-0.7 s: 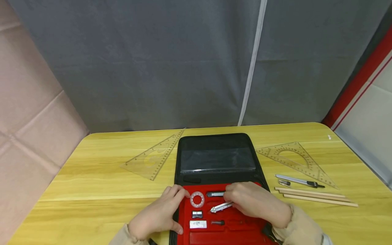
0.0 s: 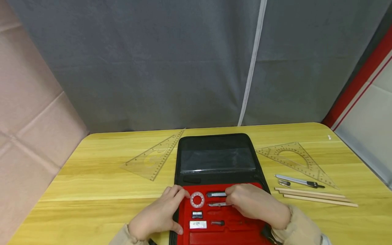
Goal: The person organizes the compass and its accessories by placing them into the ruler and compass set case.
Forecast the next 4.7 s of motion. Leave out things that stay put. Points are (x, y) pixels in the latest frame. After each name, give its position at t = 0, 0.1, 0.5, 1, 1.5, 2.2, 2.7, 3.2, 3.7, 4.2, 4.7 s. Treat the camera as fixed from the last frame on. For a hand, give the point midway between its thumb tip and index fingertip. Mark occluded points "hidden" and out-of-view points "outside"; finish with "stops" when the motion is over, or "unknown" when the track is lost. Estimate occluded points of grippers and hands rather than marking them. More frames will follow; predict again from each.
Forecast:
silver divider compass with black head: (300, 181) (300, 181) (300, 181) (300, 181) (300, 181) (300, 181) (300, 181) (300, 181) (300, 181) (299, 181) (285, 176)
right hand: (230, 211) (230, 210) (230, 210) (236, 217) (247, 204) (246, 211) (236, 215) (258, 191) (296, 179) (301, 184) (286, 177)

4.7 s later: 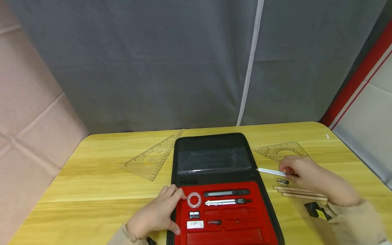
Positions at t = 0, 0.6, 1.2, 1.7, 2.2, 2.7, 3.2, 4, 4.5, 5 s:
silver divider compass with black head: (282, 174) (240, 203) (233, 210) (229, 210) stops
left hand: (184, 219) (184, 219) (184, 219) (185, 218) (185, 218) (191, 223) (204, 243) (187, 214) (182, 212) (183, 212)
right hand: (285, 176) (241, 208) (232, 217) (233, 218) (244, 214) (243, 215) (243, 215) (255, 199) (281, 179) (284, 180)

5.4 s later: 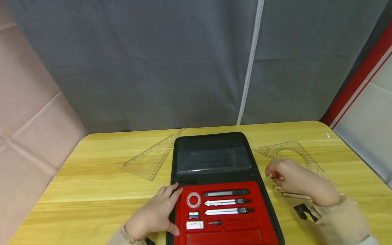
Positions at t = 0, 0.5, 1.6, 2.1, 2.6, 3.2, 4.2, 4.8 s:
small dark lead tube: (271, 177) (239, 204) (232, 221) stops
right hand: (274, 180) (239, 211) (237, 228) (235, 231) (237, 232) (235, 228) (238, 223) (286, 180)

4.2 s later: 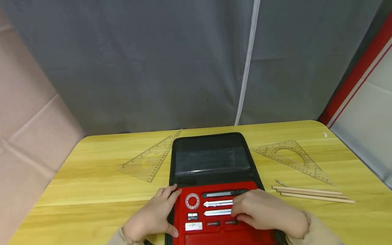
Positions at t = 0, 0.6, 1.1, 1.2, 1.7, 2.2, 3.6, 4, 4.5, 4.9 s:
small metal compass needle attachment: (281, 184) (281, 184) (280, 183) (280, 183) (274, 181) (253, 211) (247, 221) stops
right hand: (237, 223) (284, 180) (283, 186) (282, 186) (277, 184) (255, 214) (249, 221) (248, 220) (249, 221) (258, 212)

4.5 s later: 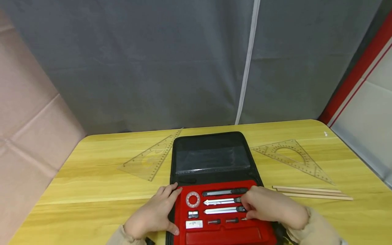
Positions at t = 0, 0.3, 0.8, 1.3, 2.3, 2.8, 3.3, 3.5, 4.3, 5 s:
wooden pencil: (307, 189) (307, 189) (307, 189) (307, 189) (306, 188) (277, 197) (241, 208) (229, 215) (220, 232) (222, 232)
right hand: (249, 219) (257, 210) (283, 187) unknown

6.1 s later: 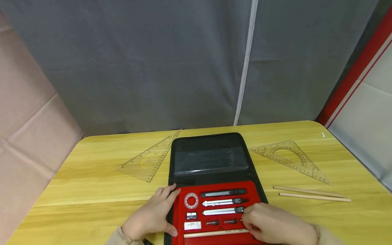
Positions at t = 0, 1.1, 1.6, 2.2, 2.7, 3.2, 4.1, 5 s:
wooden pencil: (309, 192) (309, 192) (307, 189) (304, 186) (273, 197) (244, 215) (220, 238) (220, 239)
right hand: (250, 237) (310, 194) unknown

